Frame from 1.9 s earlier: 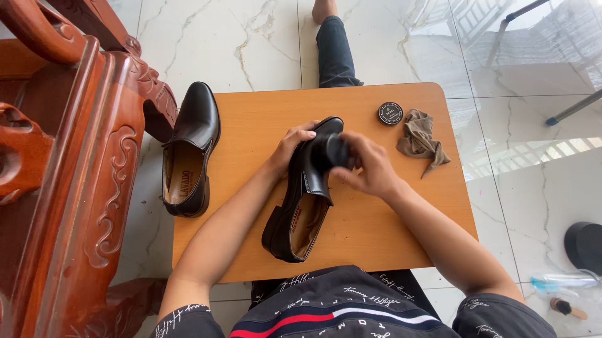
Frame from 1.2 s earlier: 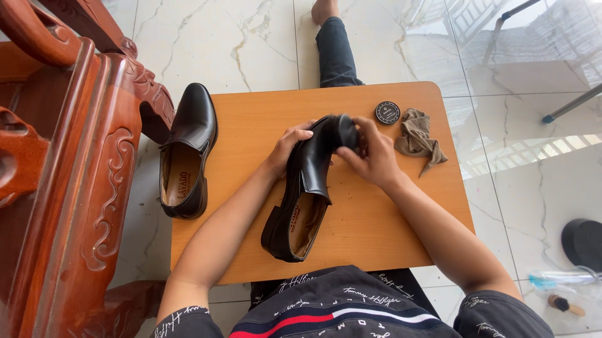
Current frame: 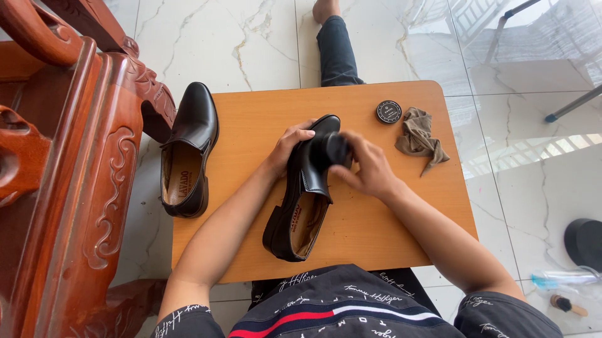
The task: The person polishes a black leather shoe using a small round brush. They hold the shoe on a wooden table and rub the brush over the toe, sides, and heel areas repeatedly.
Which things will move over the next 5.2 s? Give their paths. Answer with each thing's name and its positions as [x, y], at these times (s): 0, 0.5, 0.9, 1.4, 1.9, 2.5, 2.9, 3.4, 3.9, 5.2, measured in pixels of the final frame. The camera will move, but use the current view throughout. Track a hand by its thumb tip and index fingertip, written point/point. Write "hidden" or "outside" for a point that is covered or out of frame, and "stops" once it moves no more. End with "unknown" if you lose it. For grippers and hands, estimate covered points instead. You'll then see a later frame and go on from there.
black leather loafer: [304, 190] [301, 189] [300, 189] [301, 189] [297, 190] [299, 184] [297, 178] [299, 181] [307, 179] [303, 174]
black shoe brush: [336, 150] [330, 153] [329, 153] [342, 138] [329, 158] [338, 150] [340, 145] [339, 148] [351, 134] [338, 141]
left hand: [310, 133]/[328, 126] [306, 133]/[323, 126] [306, 136]/[323, 125] [308, 136]/[326, 126] [302, 136]/[323, 127] [306, 145]/[322, 123] [297, 141]/[312, 113] [309, 141]/[317, 123] [314, 135]/[321, 119] [307, 130]/[313, 113]
right hand: [331, 168]/[342, 132] [326, 171]/[338, 133] [328, 170]/[337, 134] [342, 149]/[348, 123] [326, 177]/[334, 139] [333, 168]/[341, 132] [338, 163]/[343, 125] [332, 163]/[341, 129] [344, 147]/[354, 117] [340, 149]/[344, 128]

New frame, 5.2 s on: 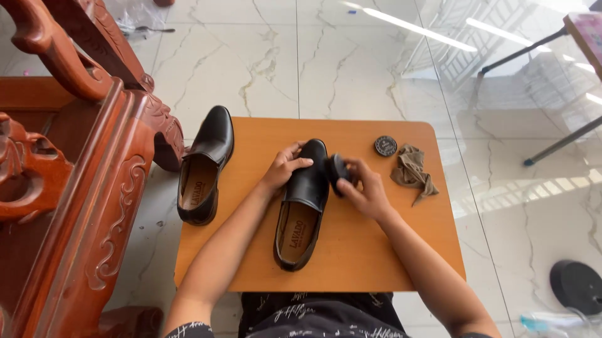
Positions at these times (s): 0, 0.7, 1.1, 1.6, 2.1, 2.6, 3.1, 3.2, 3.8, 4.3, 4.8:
right hand: [339, 181]/[343, 162] [334, 182]/[344, 156] [328, 185]/[336, 160] [331, 183]/[338, 159] [332, 182]/[340, 156] [324, 197]/[328, 165] [335, 174]/[348, 150] [329, 190]/[337, 161] [335, 174]/[346, 150] [329, 188]/[338, 158] [329, 183]/[338, 154]

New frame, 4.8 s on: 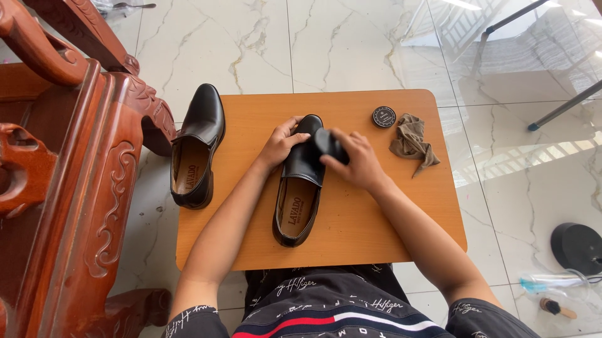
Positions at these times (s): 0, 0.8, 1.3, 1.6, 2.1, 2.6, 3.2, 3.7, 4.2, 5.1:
black leather loafer: [300, 179] [300, 178] [300, 178] [301, 178] [323, 211] stops
black shoe brush: [330, 146] [334, 139] [333, 143] [339, 136] [334, 153] [342, 156] [343, 153] [343, 153] [342, 153] [337, 154]
left hand: [307, 134]/[312, 121] [307, 135]/[312, 120] [307, 134]/[312, 120] [308, 136]/[313, 117] [345, 178]/[336, 138] [348, 179]/[335, 140] [348, 179]/[333, 136] [346, 179]/[333, 138] [348, 179]/[335, 140] [349, 177]/[338, 140]
right hand: [324, 159]/[332, 129] [328, 151]/[338, 124] [326, 157]/[335, 127] [333, 146]/[343, 120] [331, 165]/[331, 135] [340, 164]/[336, 139] [342, 156]/[339, 141] [342, 152]/[339, 136] [340, 159]/[339, 136] [331, 165]/[334, 137]

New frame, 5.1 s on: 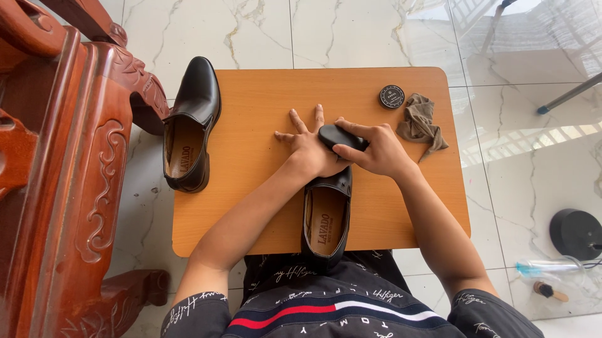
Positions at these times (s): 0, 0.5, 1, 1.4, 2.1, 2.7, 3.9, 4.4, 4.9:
black shoe brush: [341, 139] [346, 141] [330, 134] [326, 124] [312, 119] [316, 118] [316, 120] [330, 123] [343, 139]
left hand: [352, 164]/[341, 124] [353, 164]/[342, 120] [353, 161]/[340, 121] [348, 164]/[338, 124] [360, 163]/[351, 122] [357, 170]/[344, 123] [358, 165]/[349, 122] [358, 165]/[348, 114] [353, 163]/[352, 116]
right hand: [335, 151]/[338, 121] [342, 149]/[343, 127] [326, 142]/[331, 118] [320, 131]/[329, 106] [308, 125]/[318, 102] [313, 123]/[322, 102] [312, 127]/[319, 104] [326, 129]/[336, 106] [338, 146]/[345, 121]

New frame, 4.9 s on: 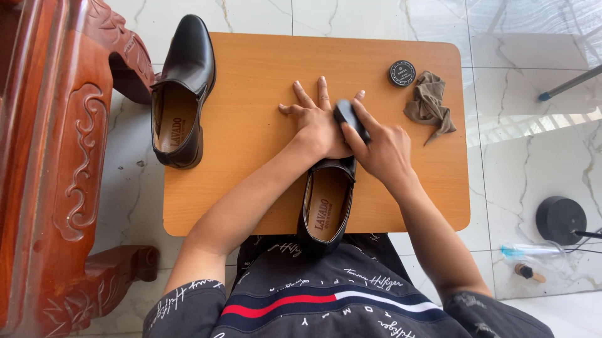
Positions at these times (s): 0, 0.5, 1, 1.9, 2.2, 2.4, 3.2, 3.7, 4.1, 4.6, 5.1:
black leather loafer: [329, 181] [330, 180] [331, 180] [330, 180] [324, 156] [320, 157] [312, 148] stops
black shoe brush: [350, 119] [356, 129] [353, 128] [362, 116] [349, 103] [334, 93] [336, 121] [345, 97] [343, 101] stops
left hand: [358, 147]/[360, 94] [358, 148]/[357, 89] [353, 146]/[353, 91] [331, 132]/[315, 117] [320, 89]/[317, 86] [312, 85]/[316, 71] [314, 88]/[321, 74] [311, 88]/[320, 78] [311, 89]/[320, 77] [309, 94]/[321, 80] [310, 94]/[321, 78]
right hand: [344, 127]/[353, 99] [351, 139]/[364, 112] [352, 134]/[362, 109] [379, 106]/[361, 115] [359, 101]/[347, 97] [341, 95]/[339, 78] [330, 135]/[338, 105] [341, 108]/[353, 84] [339, 113]/[350, 86] stops

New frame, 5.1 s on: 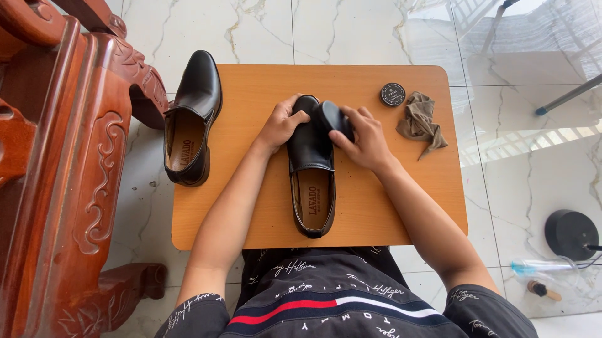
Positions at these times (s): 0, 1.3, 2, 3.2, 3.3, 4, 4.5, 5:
right hand: [331, 132]/[340, 107] [333, 129]/[348, 104] [334, 129]/[346, 100] [327, 144]/[334, 106] [333, 138]/[339, 101] [339, 135]/[339, 100] [335, 136]/[338, 100] [335, 138]/[338, 101]

